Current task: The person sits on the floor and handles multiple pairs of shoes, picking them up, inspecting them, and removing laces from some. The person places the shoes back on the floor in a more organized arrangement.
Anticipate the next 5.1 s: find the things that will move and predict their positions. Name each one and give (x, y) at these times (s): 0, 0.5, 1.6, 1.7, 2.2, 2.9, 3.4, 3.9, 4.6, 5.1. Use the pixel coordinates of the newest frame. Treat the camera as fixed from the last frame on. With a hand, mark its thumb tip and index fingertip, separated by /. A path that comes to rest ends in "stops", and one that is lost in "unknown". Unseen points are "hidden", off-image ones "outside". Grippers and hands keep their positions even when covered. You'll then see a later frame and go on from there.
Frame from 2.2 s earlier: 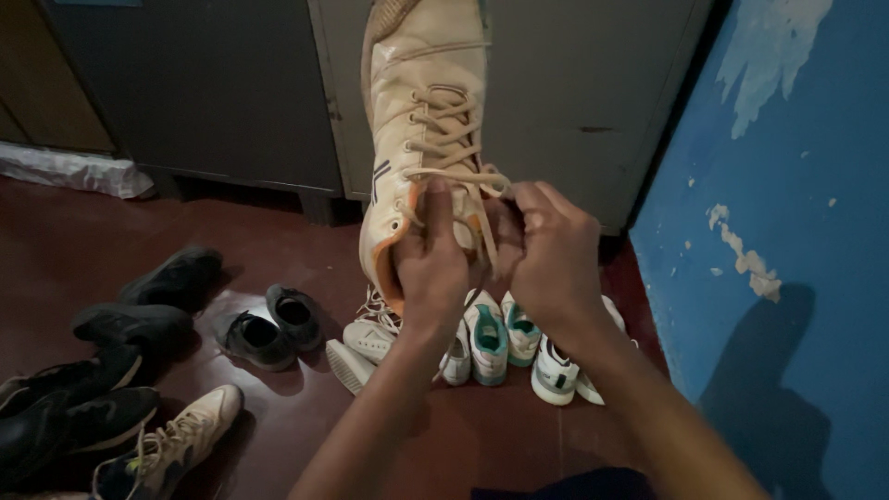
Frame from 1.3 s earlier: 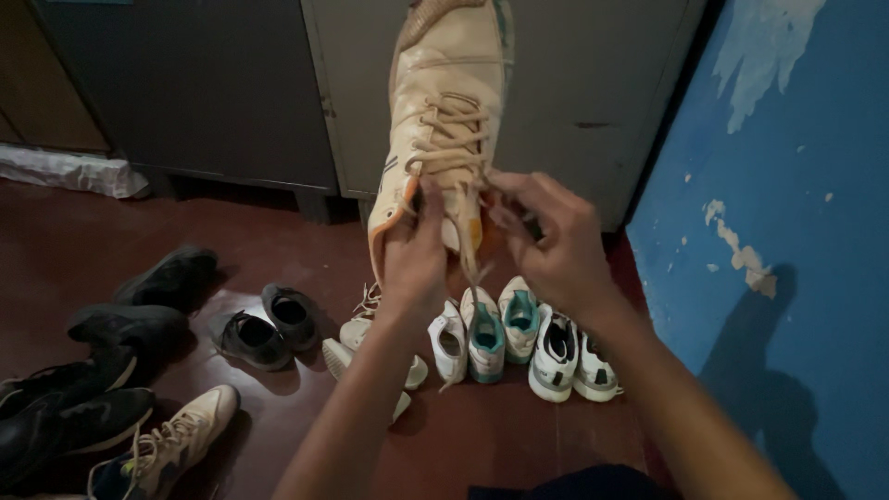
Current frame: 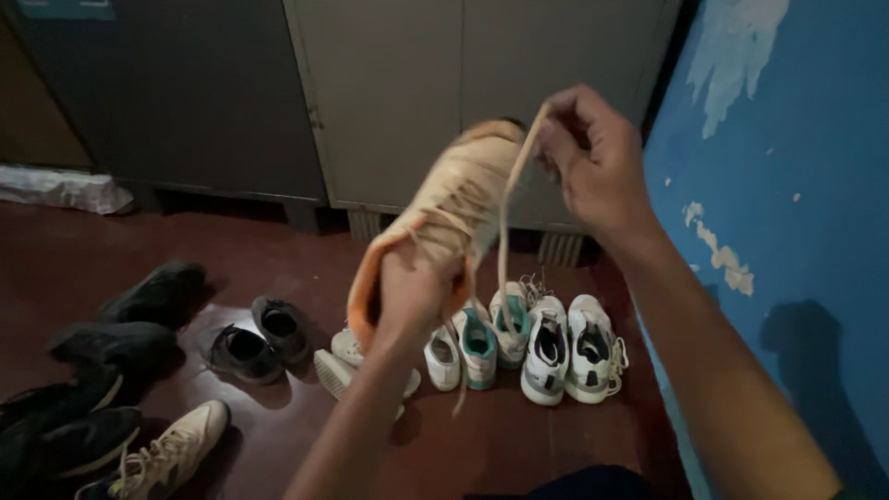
beige sneaker with orange lining: (442, 225) (377, 182) (362, 178) (354, 177) (350, 199) (343, 202) (334, 205) (302, 182) (338, 182) (339, 165)
beige shoelace: (511, 187) (375, 189) (372, 176) (353, 186) (355, 203) (354, 197) (351, 216) (300, 190) (331, 191) (335, 186)
left hand: (455, 256)/(450, 228) (271, 221)/(355, 174) (285, 227)/(368, 192) (258, 216)/(350, 181) (268, 221)/(343, 188) (265, 220)/(346, 183) (244, 223)/(344, 181) (256, 223)/(292, 177) (356, 234)/(356, 212) (347, 245)/(352, 192)
right hand: (544, 125)/(540, 130) (500, 230)/(469, 203) (368, 243)/(369, 235) (373, 245)/(372, 242) (392, 196)/(392, 206) (371, 227)/(386, 206) (373, 249)/(383, 271) (426, 215)/(430, 197) (353, 217)/(354, 241) (370, 229)/(369, 212)

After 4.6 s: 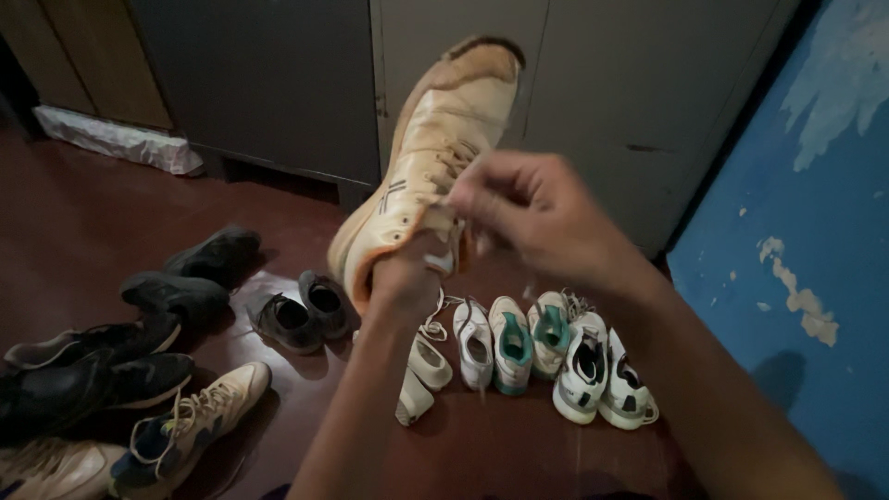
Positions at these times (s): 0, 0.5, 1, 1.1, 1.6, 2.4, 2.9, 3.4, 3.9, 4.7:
beige sneaker with orange lining: (426, 174) (440, 156) (442, 164) (442, 163) (393, 176) (318, 186) (348, 176) (366, 181) (339, 193) (282, 229)
beige shoelace: (447, 181) (444, 176) (444, 197) (446, 198) (430, 213) (411, 213) (353, 179) (365, 208) (371, 207) (415, 241)
left hand: (436, 228)/(437, 206) (436, 237)/(445, 185) (399, 237)/(423, 189) (394, 230)/(409, 187) (367, 211)/(384, 183) (304, 221)/(326, 201) (338, 232)/(361, 207) (357, 242)/(358, 212) (333, 232)/(327, 203) (287, 258)/(288, 239)
right hand: (466, 209)/(459, 233) (471, 224)/(471, 207) (490, 237)/(489, 244) (523, 252)/(527, 256) (560, 236)/(535, 255) (674, 171)/(663, 182) (380, 227)/(383, 208) (486, 227)/(481, 227) (463, 203)/(488, 228) (585, 194)/(580, 216)

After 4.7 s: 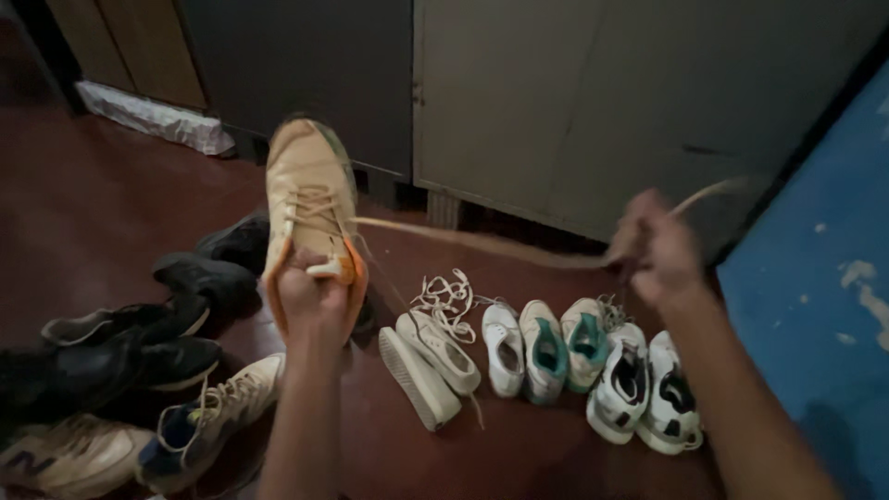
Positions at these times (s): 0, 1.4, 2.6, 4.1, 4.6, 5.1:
beige sneaker with orange lining: (313, 219) (357, 294) (329, 319) (375, 312) (375, 302) (371, 288)
beige shoelace: (451, 239) (358, 292) (349, 321) (348, 318) (378, 296) (368, 287)
left hand: (317, 250)/(319, 231) (354, 331)/(364, 323) (329, 340)/(339, 330) (380, 340)/(381, 340) (366, 328)/(368, 311) (366, 331)/(377, 310)
right hand: (645, 196)/(638, 220) (333, 315)/(343, 324) (382, 350)/(396, 378) (235, 425)/(231, 423) (385, 314)/(383, 307) (367, 313)/(375, 307)

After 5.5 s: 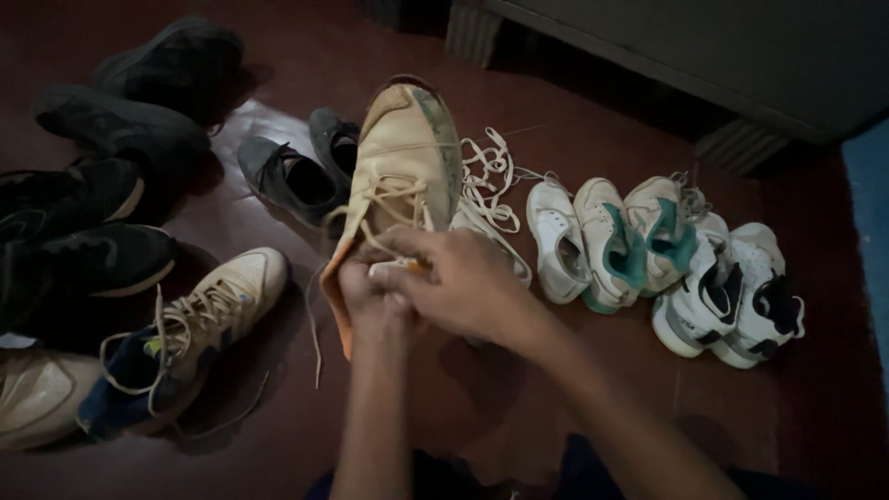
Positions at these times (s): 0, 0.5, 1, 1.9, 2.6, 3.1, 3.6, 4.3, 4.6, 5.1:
beige sneaker with orange lining: (396, 199) (358, 215) (337, 209) (327, 204) (390, 176) (331, 194) (288, 202) (314, 224) (335, 194) (346, 180)
beige shoelace: (393, 211) (385, 245) (348, 212) (366, 230) (402, 176) (335, 270) (331, 305) (391, 198) (348, 200) (354, 198)
left hand: (369, 237)/(387, 222) (351, 242)/(360, 218) (336, 238)/(338, 217) (336, 241)/(338, 218) (394, 242)/(405, 223) (349, 253)/(378, 241) (318, 244)/(342, 234) (336, 247)/(338, 233) (361, 234)/(362, 221) (364, 231)/(370, 212)
right hand: (382, 281)/(380, 247) (427, 372)/(419, 343) (483, 264)/(482, 231) (512, 270)/(522, 273) (368, 250)/(389, 240) (377, 423)/(424, 407) (466, 452)/(478, 456) (529, 179)/(520, 161) (428, 209)/(417, 194) (394, 234)/(401, 215)

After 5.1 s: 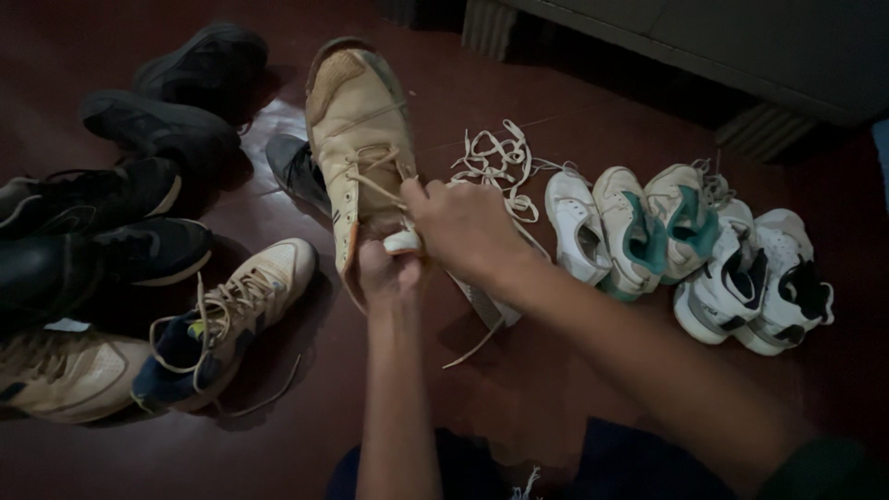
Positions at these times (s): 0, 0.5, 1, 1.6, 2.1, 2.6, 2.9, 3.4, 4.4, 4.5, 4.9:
beige sneaker with orange lining: (365, 167) (367, 165) (378, 153) (360, 183) (388, 148) (412, 155) (375, 170) (358, 178) (342, 182) (352, 174) (366, 166)
beige shoelace: (375, 181) (369, 200) (395, 162) (366, 170) (400, 149) (419, 149) (388, 202) (378, 214) (374, 179) (366, 165) (368, 172)
left hand: (384, 216)/(389, 198) (385, 220)/(391, 204) (402, 230)/(402, 213) (387, 226)/(381, 217) (415, 221)/(419, 209) (425, 211)/(437, 190) (383, 208)/(390, 185) (372, 218)/(379, 207) (366, 218)/(366, 216) (371, 213)/(370, 212) (386, 211)/(400, 198)
right hand: (414, 215)/(420, 197) (404, 245)/(419, 242) (393, 200)/(404, 205) (486, 171)/(479, 142) (403, 178)/(399, 152) (422, 181)/(427, 165) (428, 244)/(445, 233) (410, 301)/(421, 292) (508, 242)/(512, 222) (474, 227)/(476, 196) (397, 229)/(410, 216)

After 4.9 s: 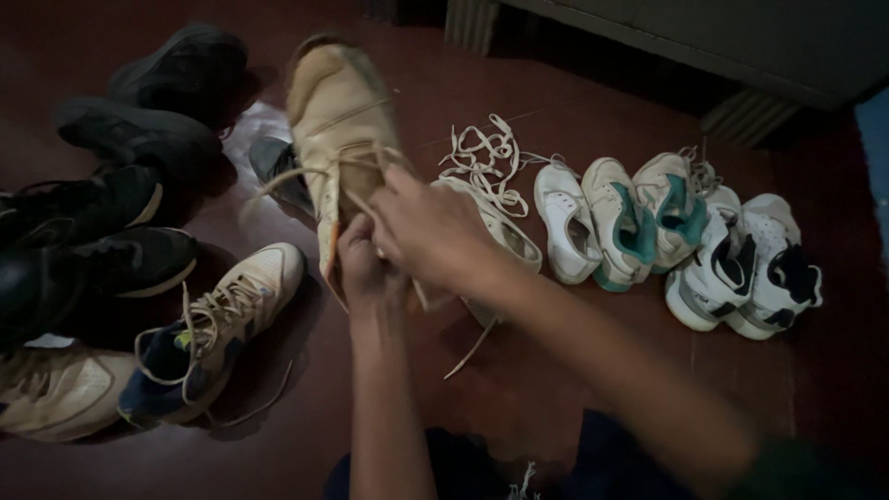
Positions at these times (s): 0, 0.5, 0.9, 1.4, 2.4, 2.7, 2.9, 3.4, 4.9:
beige sneaker with orange lining: (347, 164) (309, 190) (355, 152) (378, 157) (367, 184) (331, 189) (334, 190) (352, 208) (524, 27)
beige shoelace: (347, 169) (366, 205) (367, 148) (383, 152) (373, 180) (344, 216) (365, 206) (362, 209) (659, 114)
left hand: (370, 209)/(383, 195) (337, 219)/(332, 216) (381, 216)/(390, 204) (392, 215)/(412, 194) (356, 213)/(381, 197) (346, 215)/(372, 204) (354, 213)/(375, 195) (336, 208)/(364, 200) (561, 211)/(602, 63)
right hand: (379, 227)/(392, 213) (513, 220)/(530, 216) (385, 176)/(395, 148) (396, 169)/(407, 160) (379, 220)/(379, 217) (356, 307)/(378, 322) (364, 320)/(382, 326) (355, 336)/(320, 334) (652, 267)/(686, 225)

